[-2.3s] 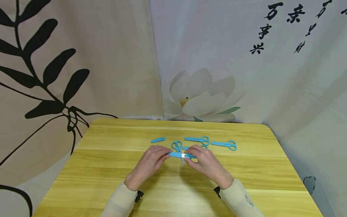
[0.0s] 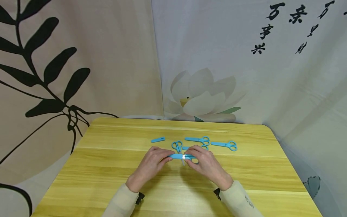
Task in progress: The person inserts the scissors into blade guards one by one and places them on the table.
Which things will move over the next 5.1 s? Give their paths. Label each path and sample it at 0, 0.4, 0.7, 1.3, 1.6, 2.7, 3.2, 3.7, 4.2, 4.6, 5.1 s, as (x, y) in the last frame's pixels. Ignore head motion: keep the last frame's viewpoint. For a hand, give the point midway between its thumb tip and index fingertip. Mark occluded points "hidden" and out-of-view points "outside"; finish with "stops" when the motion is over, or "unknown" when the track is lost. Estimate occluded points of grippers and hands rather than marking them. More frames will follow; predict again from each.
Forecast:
blue-handled scissors: (187, 157) (186, 157) (186, 157) (186, 156) (186, 156) (186, 156) (186, 156) (186, 156) (188, 159) (190, 159) (197, 158)
blue plastic blade guard: (176, 156) (176, 156) (175, 156) (175, 156) (175, 156) (176, 155) (177, 155) (177, 155) (179, 159) (179, 159) (186, 158)
right hand: (182, 158) (181, 158) (181, 158) (180, 157) (180, 157) (180, 157) (180, 157) (180, 157) (183, 159) (185, 160) (192, 160)

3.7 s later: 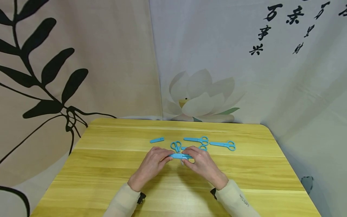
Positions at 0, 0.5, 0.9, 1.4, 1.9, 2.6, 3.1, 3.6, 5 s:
blue-handled scissors: (185, 157) (187, 159) (189, 159) (196, 158) (210, 157) (227, 157) stops
blue plastic blade guard: (176, 156) (178, 159) (178, 159) (185, 158) (199, 156) (217, 155) stops
left hand: (171, 156) (174, 160) (176, 160) (170, 157) (162, 156) (154, 155) (152, 154) (151, 151) (152, 150)
right hand: (179, 157) (182, 159) (184, 160) (190, 160) (205, 159) (223, 157) (222, 158) (220, 154) (180, 161)

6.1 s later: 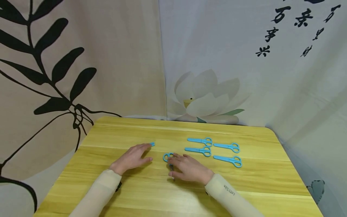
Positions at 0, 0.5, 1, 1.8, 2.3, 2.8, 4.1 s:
blue-handled scissors: (170, 164) (174, 164) (175, 164) (179, 164) (184, 165) (188, 164) (187, 162)
blue plastic blade guard: (152, 144) (152, 144) (152, 144) (152, 148) (151, 148) (152, 150) (159, 157)
left hand: (149, 151) (149, 152) (149, 151) (150, 150) (151, 147) (150, 151) (157, 158)
right hand: (165, 168) (175, 170) (171, 165) (177, 164) (183, 165) stops

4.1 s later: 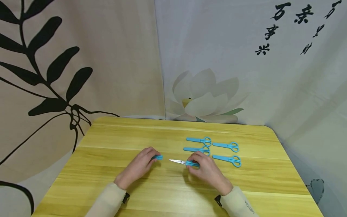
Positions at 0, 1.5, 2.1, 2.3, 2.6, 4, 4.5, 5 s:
blue plastic blade guard: (157, 157) (168, 159) (171, 159) (171, 160) (172, 160) (175, 160) stops
left hand: (156, 158) (166, 160) (169, 160) stops

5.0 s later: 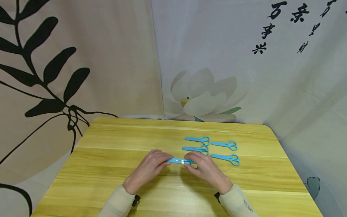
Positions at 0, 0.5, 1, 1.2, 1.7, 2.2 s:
left hand: (169, 161) (170, 161) (170, 161) (170, 162) (171, 162) (175, 167)

